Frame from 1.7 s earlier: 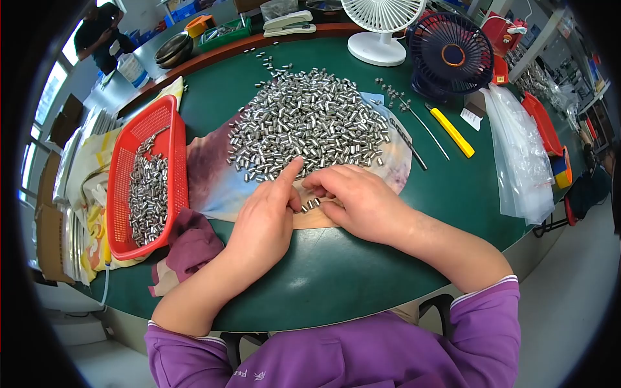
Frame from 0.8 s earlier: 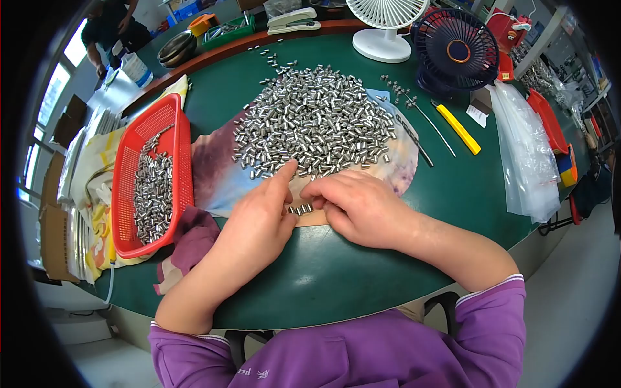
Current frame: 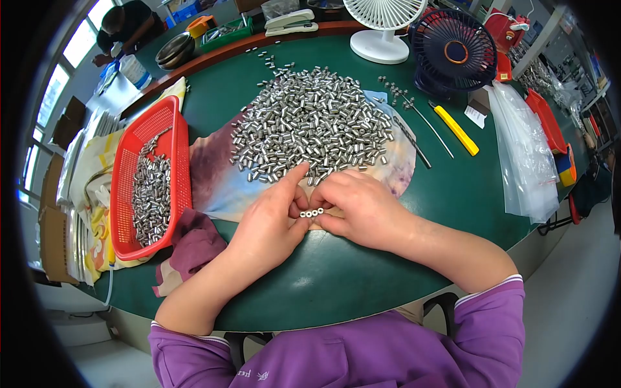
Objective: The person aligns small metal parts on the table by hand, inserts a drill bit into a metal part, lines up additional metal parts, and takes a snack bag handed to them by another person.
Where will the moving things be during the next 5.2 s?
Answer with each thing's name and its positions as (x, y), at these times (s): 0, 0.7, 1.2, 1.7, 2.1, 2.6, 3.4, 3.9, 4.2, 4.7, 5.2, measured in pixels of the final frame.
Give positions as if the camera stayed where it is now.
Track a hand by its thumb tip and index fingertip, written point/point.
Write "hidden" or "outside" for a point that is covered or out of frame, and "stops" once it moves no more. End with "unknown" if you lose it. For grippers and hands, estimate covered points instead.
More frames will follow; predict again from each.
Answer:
bunch of small metal cylinders: (311, 212) (310, 213) (311, 214) (319, 212) (316, 209) (299, 203) (273, 179) hidden hidden hidden hidden
bunch of small metal cylinders: hidden hidden hidden hidden hidden hidden hidden hidden (309, 190) (309, 200) (309, 202)
left hand: (302, 221)/(304, 167) (299, 223)/(304, 166) (302, 226)/(302, 165) (314, 224)/(321, 208) (313, 216)/(313, 207) (292, 186)/(305, 195) (263, 169)/(272, 164) (201, 168)/(198, 152) (291, 205)/(302, 160) (297, 215)/(308, 167) (304, 213)/(307, 170)
right hand: (321, 220)/(321, 205) (326, 218)/(328, 204) (328, 220)/(328, 200) (350, 199)/(338, 185) (349, 200)/(337, 186) (349, 201)/(337, 188) (347, 201)/(336, 191) (338, 185)/(328, 170) (327, 195)/(313, 179) (328, 202)/(321, 190) (327, 204)/(323, 193)

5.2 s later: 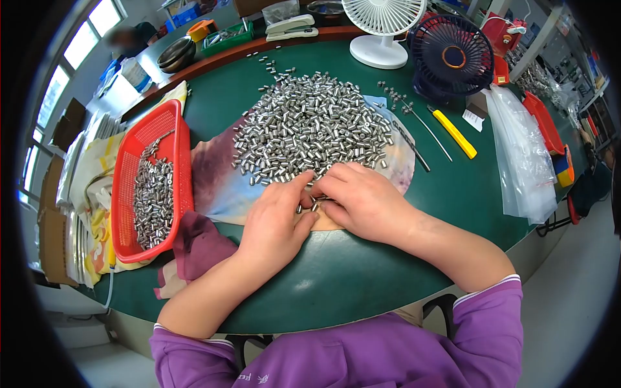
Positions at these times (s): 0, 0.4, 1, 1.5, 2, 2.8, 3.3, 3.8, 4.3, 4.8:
bunch of small metal cylinders: (310, 206) (312, 206) (314, 208) (311, 210) (313, 209) (308, 212) (305, 212) (320, 208) (326, 207) (313, 211)
left hand: (306, 216)/(309, 174) (306, 214)/(311, 176) (295, 214)/(300, 173) (301, 220)/(301, 170) (291, 213)/(306, 170) (278, 209)/(285, 160) (290, 218)/(303, 174) (303, 223)/(311, 173) (298, 219)/(308, 172) (301, 218)/(306, 174)
right hand: (328, 207)/(325, 196) (329, 210)/(331, 199) (337, 209)/(333, 201) (330, 214)/(322, 204) (329, 213)/(332, 203) (330, 211)/(322, 204) (318, 220)/(316, 208) (341, 199)/(332, 189) (347, 199)/(335, 195) (327, 214)/(326, 204)

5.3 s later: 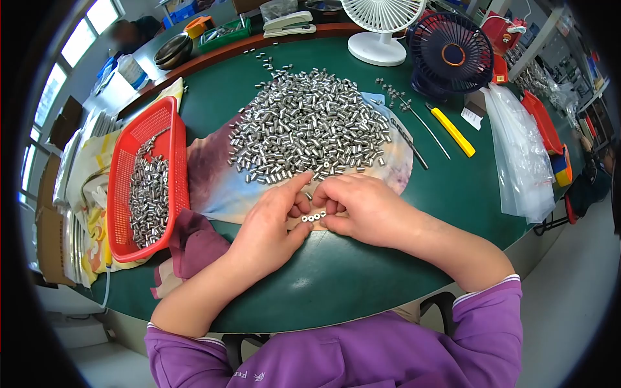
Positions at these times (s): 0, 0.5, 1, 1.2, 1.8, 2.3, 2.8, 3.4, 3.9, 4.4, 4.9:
bunch of small metal cylinders: (313, 217) (313, 217) (314, 216) (314, 217) (314, 216) (319, 212) (290, 202) (291, 201) (256, 172) hidden hidden
left hand: (305, 226)/(309, 176) (306, 227)/(308, 177) (306, 228)/(308, 174) (303, 228)/(304, 175) (311, 228)/(315, 195) (316, 218)/(318, 208) (286, 183)/(299, 195) (286, 184)/(299, 191) (247, 166)/(253, 162) (206, 160)/(204, 130) (289, 209)/(303, 164)
right hand: (326, 222)/(325, 207) (327, 221)/(325, 209) (326, 223)/(326, 208) (324, 222)/(323, 210) (343, 201)/(329, 190) (346, 200)/(333, 188) (344, 202)/(331, 189) (344, 202)/(332, 191) (346, 201)/(333, 193) (336, 201)/(324, 188) (322, 199)/(320, 185)

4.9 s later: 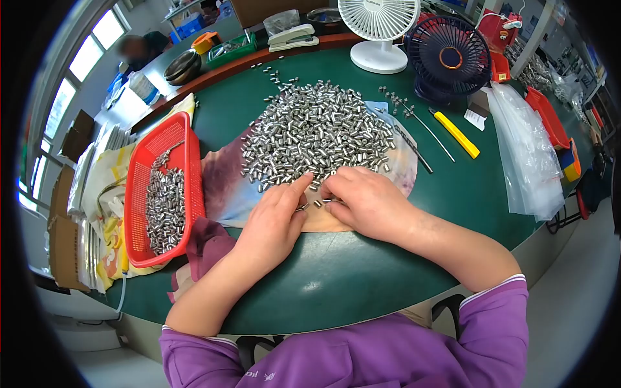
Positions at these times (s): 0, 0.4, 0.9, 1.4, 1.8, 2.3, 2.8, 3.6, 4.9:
left hand: (299, 215)/(310, 173) (297, 217)/(299, 167) (293, 218)/(303, 170) (303, 220)/(309, 170) (296, 217)/(302, 169) (298, 217)/(301, 170) (287, 219)/(291, 172) (293, 219)/(294, 170) (283, 213)/(289, 165)
right hand: (330, 206)/(327, 193) (320, 215)/(318, 201) (334, 199)/(328, 188) (338, 206)/(333, 198) (337, 204)/(325, 200) (336, 203)/(318, 196) (350, 193)/(330, 183) (337, 203)/(321, 192) (347, 198)/(328, 191)

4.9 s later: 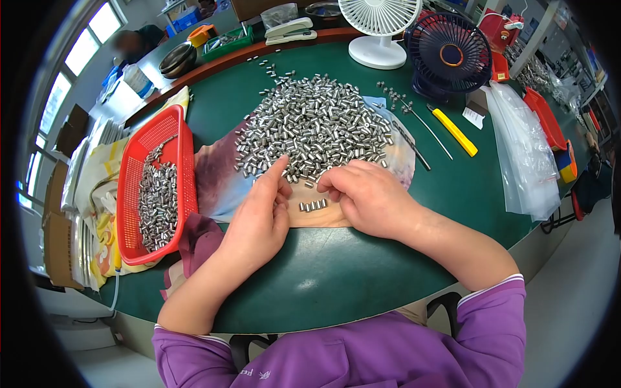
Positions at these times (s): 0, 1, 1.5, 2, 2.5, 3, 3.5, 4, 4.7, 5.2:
bunch of small metal cylinders: (312, 206) (297, 209) (304, 207) (311, 212) stops
left hand: (278, 209)/(285, 159) (273, 209)/(280, 163) (300, 215)/(301, 172) (303, 224)/(306, 180) (304, 222)/(306, 181) (301, 223)/(302, 177) unknown
right hand: (344, 194)/(324, 187) (334, 208)/(310, 199) (320, 208)/(316, 197) (327, 216)/(322, 203) (328, 212)/(323, 204) (329, 213)/(328, 201) (326, 216)/(327, 203) (328, 219)/(324, 202) stops

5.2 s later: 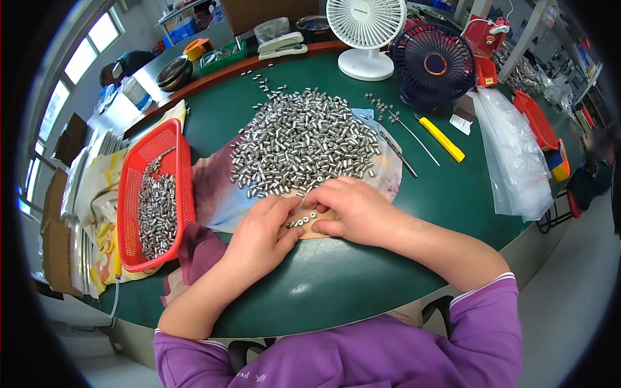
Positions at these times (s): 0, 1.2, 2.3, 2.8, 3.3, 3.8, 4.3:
bunch of small metal cylinders: (300, 221) hidden (253, 224) (254, 228) (253, 228) (252, 229) (212, 204)
left hand: (294, 230)/(296, 194) (312, 226)/(307, 218) (248, 212)/(260, 212) (246, 211)/(261, 213) (246, 210)/(260, 211) (247, 214)/(260, 213) (202, 191)/(210, 187)
right hand: (320, 224)/(314, 206) (329, 210)/(321, 198) (314, 224)/(310, 215) (310, 236)/(304, 227) unknown

